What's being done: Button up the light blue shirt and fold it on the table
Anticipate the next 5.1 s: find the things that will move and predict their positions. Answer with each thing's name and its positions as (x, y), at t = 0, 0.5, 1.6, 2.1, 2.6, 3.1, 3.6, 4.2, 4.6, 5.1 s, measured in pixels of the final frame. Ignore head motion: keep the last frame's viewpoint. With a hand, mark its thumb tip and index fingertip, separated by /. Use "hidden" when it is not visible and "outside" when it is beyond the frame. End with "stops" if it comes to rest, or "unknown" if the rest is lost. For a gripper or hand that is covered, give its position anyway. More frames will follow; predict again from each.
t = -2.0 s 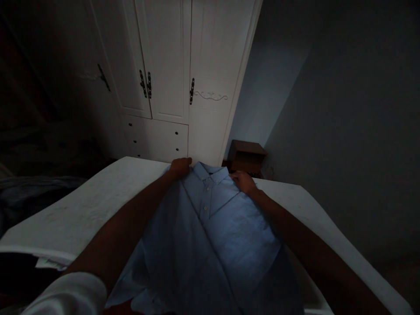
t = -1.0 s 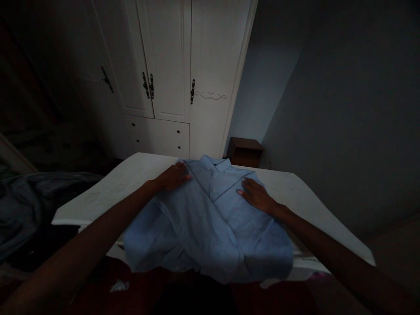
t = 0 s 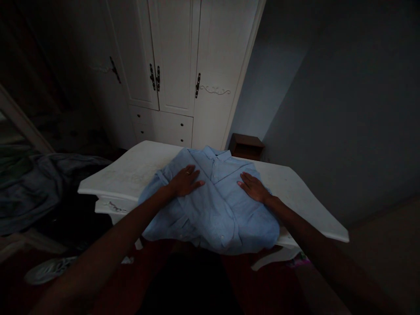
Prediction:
light blue button-up shirt: (211, 201) (210, 201) (211, 202) (210, 201) (206, 197) (209, 198) (201, 198) (201, 195) stops
left hand: (202, 183)/(199, 173) (155, 182)/(165, 173) (152, 174)/(153, 174) (158, 174)/(158, 173) (154, 172)/(155, 170) (177, 166)/(177, 159) (250, 181)/(248, 172) (250, 181)/(247, 173) (251, 179)/(247, 173) (251, 177)/(247, 173)
right hand: (238, 183)/(239, 176) (238, 185)/(238, 177) (238, 184)/(239, 177) (238, 184)/(239, 176) (238, 183)/(239, 176) (237, 189)/(239, 180) (275, 197)/(266, 188) (271, 197)/(266, 195) (275, 196)/(269, 190) (270, 193)/(267, 193)

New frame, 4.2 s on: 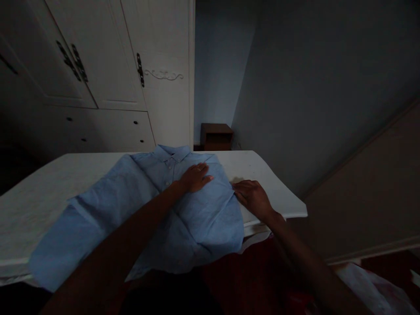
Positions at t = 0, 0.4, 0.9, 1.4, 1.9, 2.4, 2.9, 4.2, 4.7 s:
light blue button-up shirt: (157, 210) (157, 210) (158, 209) (159, 210) (158, 211) (158, 211) (162, 212) (167, 212) (168, 211)
left hand: (212, 178)/(210, 169) (213, 176)/(210, 169) (213, 174)/(210, 169) (214, 175)/(209, 168) (213, 175)/(209, 168) (213, 175)/(210, 169) (213, 175)/(210, 170) (142, 155)/(144, 156) (140, 156)/(141, 160)
right hand: (234, 192)/(230, 191) (238, 191)/(232, 185) (233, 188)/(231, 188) (238, 192)/(231, 189) (230, 185)/(228, 188) (233, 183)/(233, 189) (236, 186)/(237, 189) (196, 156)/(195, 158) (195, 153)/(195, 155)

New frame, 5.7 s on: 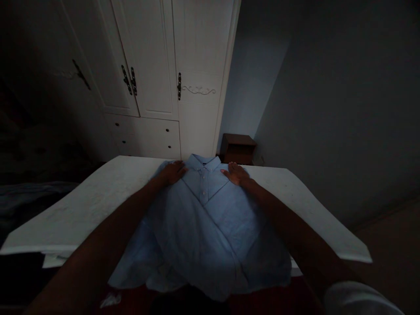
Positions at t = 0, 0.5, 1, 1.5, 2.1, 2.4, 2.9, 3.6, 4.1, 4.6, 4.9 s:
light blue button-up shirt: (205, 226) (205, 226) (205, 226) (205, 226) (200, 228) (206, 232) (204, 231) (198, 225) (201, 242) (202, 270) (201, 252)
left hand: (186, 169)/(185, 165) (187, 185)/(189, 181) (156, 267)/(165, 251) outside/(97, 298) (129, 300)/(120, 281) (128, 308)/(127, 296) outside/(139, 293) outside/(144, 307) outside outside outside
right hand: (222, 171)/(229, 164) (223, 174)/(226, 170) (229, 276)/(220, 259) (276, 312)/(276, 293) (276, 303)/(284, 277) (275, 308)/(274, 295) outside/(258, 296) (251, 300)/(239, 282) outside outside (273, 313)/(240, 305)

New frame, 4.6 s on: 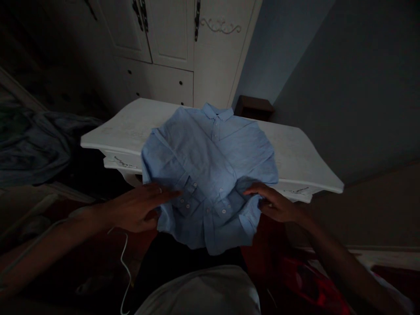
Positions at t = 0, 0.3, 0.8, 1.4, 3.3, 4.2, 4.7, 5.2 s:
light blue button-up shirt: (210, 175) (210, 169) (211, 171) (217, 152) (214, 143) (214, 145) (213, 143) (215, 138)
left hand: (155, 211)/(180, 195) (157, 197)/(180, 196) (167, 194)/(175, 192) (163, 138)/(172, 132) (172, 101)/(168, 100) (176, 99)/(174, 97) (199, 103)/(199, 106) (199, 101)/(199, 105)
right hand: (260, 204)/(243, 195) (254, 201)/(233, 194) (250, 196)/(236, 197) (264, 144)/(254, 140) (257, 115)/(260, 116) (258, 115)/(259, 117) (235, 111)/(233, 112) (236, 109)/(233, 112)

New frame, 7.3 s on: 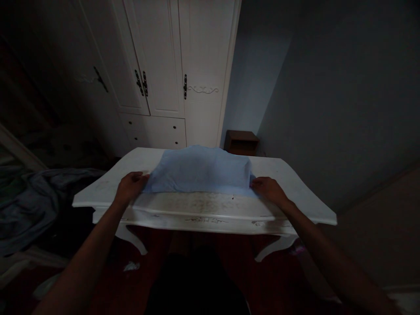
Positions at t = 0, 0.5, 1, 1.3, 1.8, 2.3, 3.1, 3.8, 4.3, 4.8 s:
left hand: (149, 176)/(144, 176) (146, 179)/(146, 179) (144, 178)/(145, 177) (145, 178)/(147, 178) (148, 193)/(146, 180) (146, 190)/(147, 178) (138, 184)/(139, 171) (179, 167)/(175, 164) (189, 158)/(187, 155) (204, 159)/(202, 154)
right hand: (251, 184)/(251, 187) (260, 186)/(256, 187) (262, 181)/(260, 184) (263, 181)/(260, 184) (260, 197)/(258, 197) (259, 199)/(256, 197) (268, 198)/(265, 196) (233, 175)/(235, 168) (223, 164)/(227, 157) (211, 153)/(216, 150)

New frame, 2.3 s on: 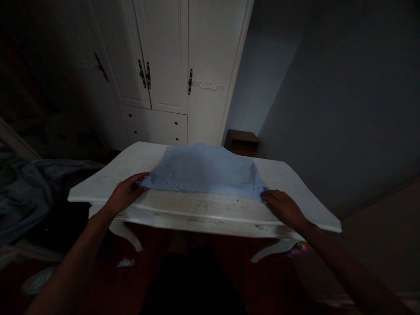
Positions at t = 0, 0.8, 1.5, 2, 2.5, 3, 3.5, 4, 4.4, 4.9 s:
left hand: (149, 187)/(149, 173) (140, 180)/(141, 166) (182, 164)/(178, 160) (193, 155)/(191, 151) (208, 157)/(205, 151) (209, 157)/(203, 149) (207, 151)/(204, 150) (197, 152)/(195, 152) (203, 172)/(203, 166) (176, 166)/(177, 166)
right hand: (264, 201)/(260, 198) (274, 200)/(270, 198) (237, 175)/(239, 168) (228, 163)/(232, 156) (215, 151)/(219, 148) (217, 151)/(221, 148) (217, 151)/(221, 148) (218, 150)/(220, 146) (204, 159)/(203, 152) (234, 193)/(235, 181)

